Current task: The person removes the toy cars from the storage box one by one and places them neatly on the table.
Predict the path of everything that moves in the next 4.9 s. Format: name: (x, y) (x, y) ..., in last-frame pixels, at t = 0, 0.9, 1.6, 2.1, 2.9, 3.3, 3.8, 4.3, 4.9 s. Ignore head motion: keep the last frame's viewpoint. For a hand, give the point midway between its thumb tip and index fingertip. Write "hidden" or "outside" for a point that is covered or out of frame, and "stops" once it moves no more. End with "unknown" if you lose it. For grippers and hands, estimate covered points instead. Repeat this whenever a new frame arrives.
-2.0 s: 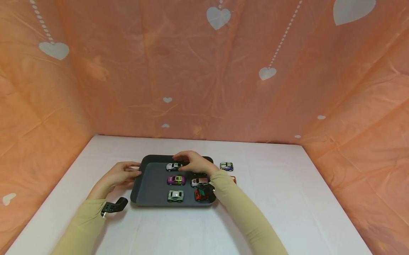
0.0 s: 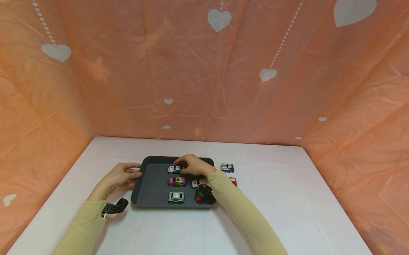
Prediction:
white and black toy police car: (176, 169) (177, 170) (187, 166) (205, 162) (232, 161) (243, 167) (250, 168) stops
right hand: (174, 169) (175, 169) (185, 166) (204, 163) (232, 162) (244, 167) (250, 169) stops

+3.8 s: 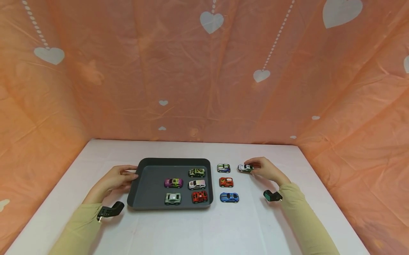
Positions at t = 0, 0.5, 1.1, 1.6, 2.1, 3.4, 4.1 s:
right hand: (246, 169) (245, 169) (245, 168) (243, 162) (230, 159) (178, 169) (171, 177)

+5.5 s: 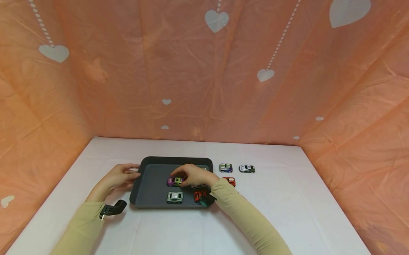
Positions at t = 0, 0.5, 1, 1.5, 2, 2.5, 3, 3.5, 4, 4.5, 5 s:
purple and yellow toy car: (176, 182) (176, 182) (176, 182) (180, 177) (196, 170) (221, 170) (234, 172) (249, 175) (252, 180) stops
right hand: (172, 182) (172, 182) (173, 183) (177, 177) (193, 171) (216, 171) (231, 173) (246, 176) (251, 181) stops

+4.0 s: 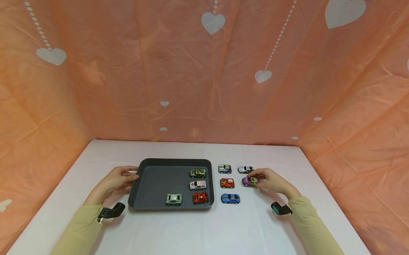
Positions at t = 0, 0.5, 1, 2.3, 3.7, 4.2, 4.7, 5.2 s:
right hand: (250, 182) (249, 183) (249, 183) (229, 171) (172, 188) (173, 194) (171, 198) (171, 200)

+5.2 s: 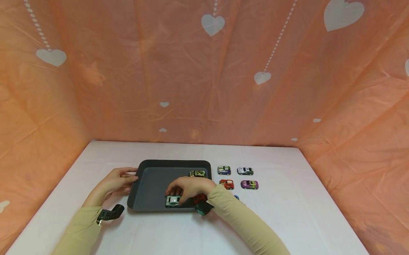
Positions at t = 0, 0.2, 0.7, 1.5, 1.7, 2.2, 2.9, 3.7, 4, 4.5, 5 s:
pale mint green toy car: (173, 201) (173, 202) (173, 201) (172, 202) (172, 201) (179, 193) (218, 185) (251, 195) (255, 197) stops
right hand: (170, 201) (170, 202) (169, 202) (168, 202) (169, 201) (176, 193) (216, 186) (249, 195) (253, 197) stops

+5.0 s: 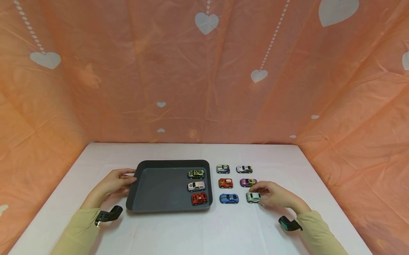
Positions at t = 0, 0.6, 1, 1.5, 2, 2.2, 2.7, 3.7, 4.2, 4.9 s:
right hand: (253, 198) (245, 187) (229, 177) (208, 171) (196, 168) (195, 169) (193, 171) stops

